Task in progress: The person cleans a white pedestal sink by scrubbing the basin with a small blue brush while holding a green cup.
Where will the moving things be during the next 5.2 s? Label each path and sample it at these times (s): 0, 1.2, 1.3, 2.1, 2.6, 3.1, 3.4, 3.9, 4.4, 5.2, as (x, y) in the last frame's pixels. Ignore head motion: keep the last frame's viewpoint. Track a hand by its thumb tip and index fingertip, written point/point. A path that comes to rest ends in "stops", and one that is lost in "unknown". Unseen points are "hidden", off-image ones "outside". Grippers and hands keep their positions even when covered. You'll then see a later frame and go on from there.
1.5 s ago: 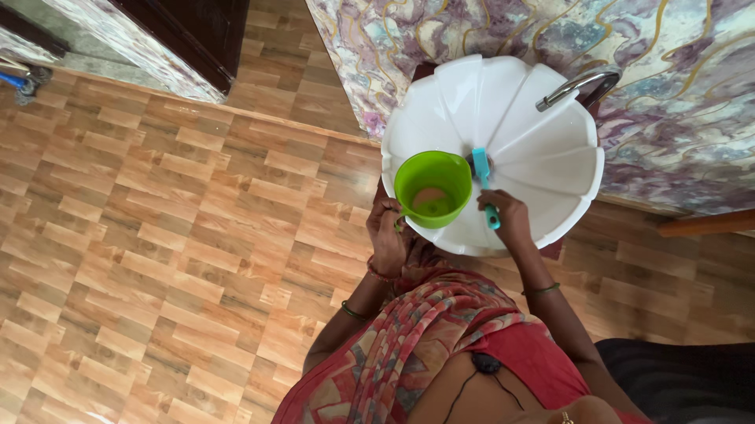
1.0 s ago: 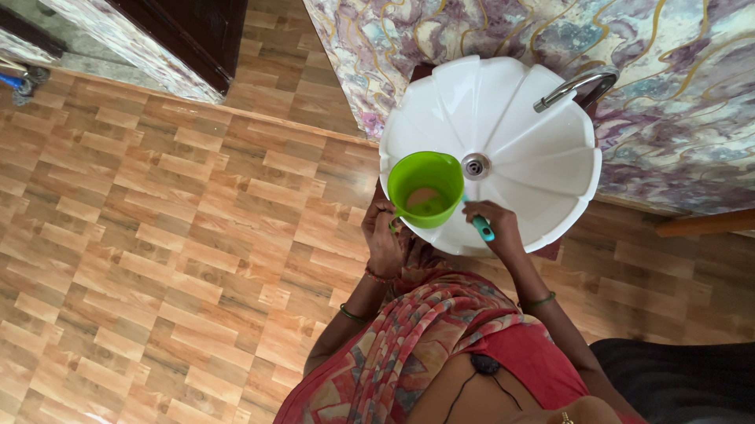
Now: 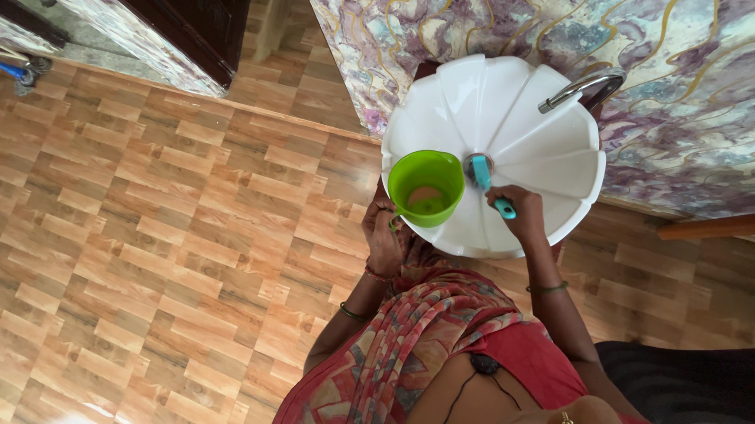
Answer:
green plastic cup: (426, 188) (424, 186) (425, 188) (428, 190) (429, 188) (424, 188) (426, 190) (430, 191) (439, 191) (452, 199)
small blue scrub brush: (490, 188) (488, 195) (494, 198) (490, 191) (485, 189) (476, 216) (476, 202) (478, 199) (485, 214) (489, 225)
left hand: (390, 210)/(393, 208) (390, 209)/(392, 208) (390, 209)/(393, 209) (391, 211)/(394, 210) (393, 210)/(397, 210) (389, 210)/(393, 211) (389, 211)/(392, 212) (393, 213)/(396, 214) (400, 210)/(405, 208) (411, 211)/(415, 211)
right hand: (496, 200)/(491, 196) (492, 212)/(484, 207) (501, 212)/(494, 205) (492, 207)/(489, 206) (491, 218)/(480, 209) (479, 240)/(472, 226) (476, 225)/(471, 213) (472, 228)/(468, 214) (476, 240)/(475, 226) (479, 238)/(481, 226)

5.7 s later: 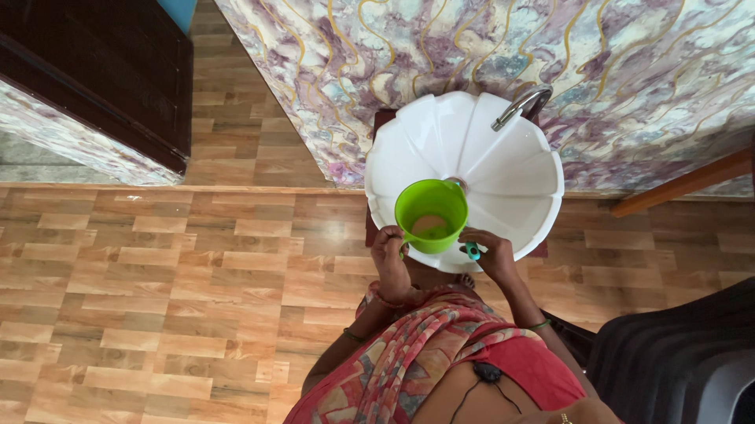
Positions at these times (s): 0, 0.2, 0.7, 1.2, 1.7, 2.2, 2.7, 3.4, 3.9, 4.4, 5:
small blue scrub brush: (468, 244) (473, 242) (475, 235) (474, 229) (476, 235) (490, 233) (480, 241) (478, 239) (509, 238) (499, 220) (494, 214)
right hand: (462, 248)/(461, 236) (471, 256)/(468, 244) (472, 240)/(470, 228) (472, 243)/(469, 232) (477, 251)/(473, 239) (494, 254)/(486, 241) (480, 261)/(477, 246) (483, 261)/(478, 245) (514, 265)/(500, 250) (507, 248)/(491, 240) (500, 243)/(490, 234)

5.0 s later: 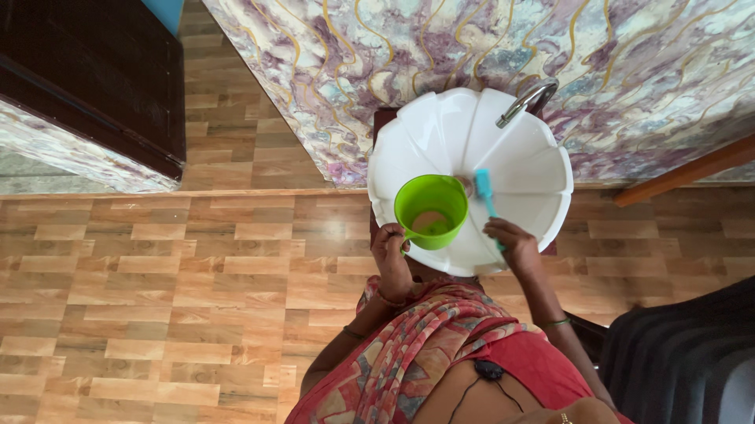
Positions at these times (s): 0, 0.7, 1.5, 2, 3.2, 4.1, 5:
green plastic cup: (431, 211) (422, 210) (413, 210) (406, 212) (396, 211) (395, 208) (402, 209)
small blue scrub brush: (491, 208) (516, 171) (486, 165) (474, 137) (433, 179) (464, 209) (470, 246)
left hand: (399, 235)/(402, 233) (393, 236)/(396, 233) (387, 238)/(389, 235) (381, 241)/(383, 238) (373, 242)/(375, 238) (373, 240)/(376, 236) (377, 240)/(381, 236)
right hand: (499, 237)/(488, 229) (520, 202)/(508, 192) (495, 196)/(482, 190) (477, 164)/(472, 157) (440, 199)/(433, 194) (468, 234)/(461, 228) (482, 265)/(476, 250)

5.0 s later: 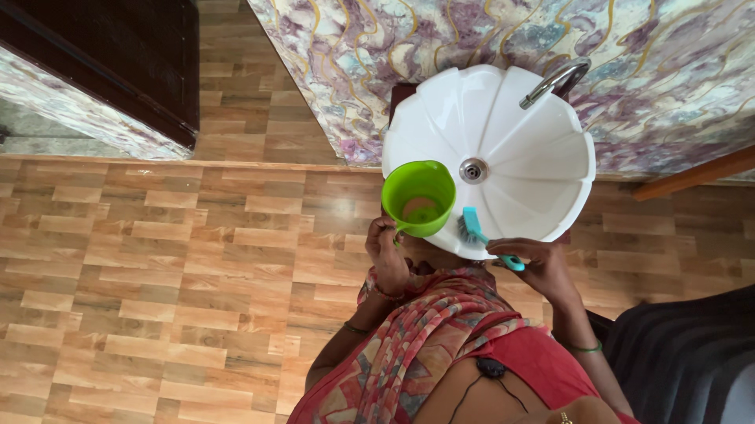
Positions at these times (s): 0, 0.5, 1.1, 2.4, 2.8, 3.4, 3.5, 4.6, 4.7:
green plastic cup: (418, 198) (420, 201) (427, 201) (429, 199) (430, 201) (435, 201) (435, 201) (426, 191) (428, 191)
small blue scrub brush: (486, 240) (487, 231) (492, 231) (497, 236) (493, 236) (498, 241) (502, 242) (484, 238) (478, 231)
right hand: (497, 261)/(492, 246) (491, 244)/(488, 232) (491, 245)/(489, 231) (501, 248)/(500, 235) (495, 249)/(491, 235) (498, 253)/(497, 239) (499, 254)/(499, 240) (494, 244)/(492, 232) (484, 242)/(483, 231)

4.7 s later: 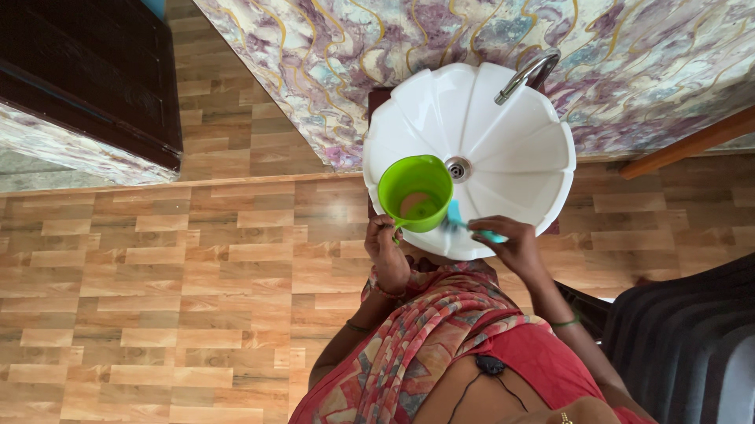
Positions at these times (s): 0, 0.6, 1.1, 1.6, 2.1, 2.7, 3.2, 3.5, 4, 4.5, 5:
small blue scrub brush: (470, 226) (461, 221) (480, 228) (486, 231) (476, 210) (470, 208) (468, 203) (474, 232) (471, 215) (465, 204) (473, 221)
right hand: (476, 237)/(474, 225) (463, 237)/(456, 224) (477, 247)/(475, 233) (492, 248)/(487, 235) (481, 232)/(478, 219) (471, 235)/(466, 221) (467, 231)/(463, 216) (479, 245)/(478, 231) (473, 239)/(471, 226) (460, 232)/(460, 218) (472, 238)/(470, 223)

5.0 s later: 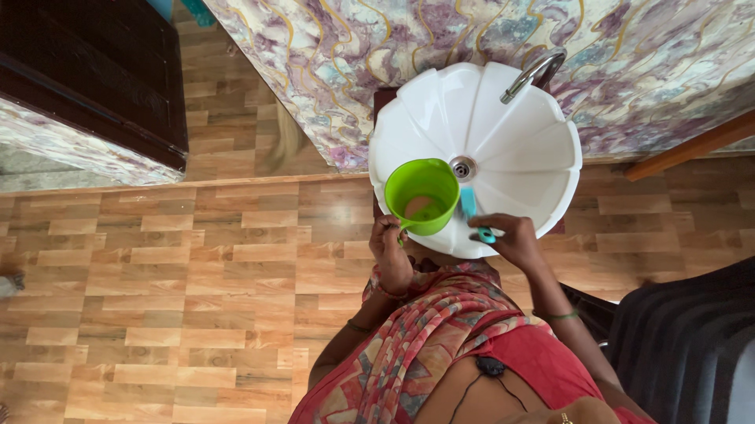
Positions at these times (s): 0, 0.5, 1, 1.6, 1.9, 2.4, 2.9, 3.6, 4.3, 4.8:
small blue scrub brush: (474, 219) (489, 230) (480, 226) (482, 226) (475, 207) (489, 228) (484, 228) (490, 226) (480, 226) (473, 224)
right hand: (474, 237)/(471, 222) (495, 244)/(492, 229) (483, 235)/(481, 221) (485, 237)/(484, 224) (476, 227)/(475, 213) (494, 234)/(493, 221) (490, 239)/(487, 225) (495, 235)/(494, 220) (493, 227)/(490, 218) (477, 233)/(477, 219)

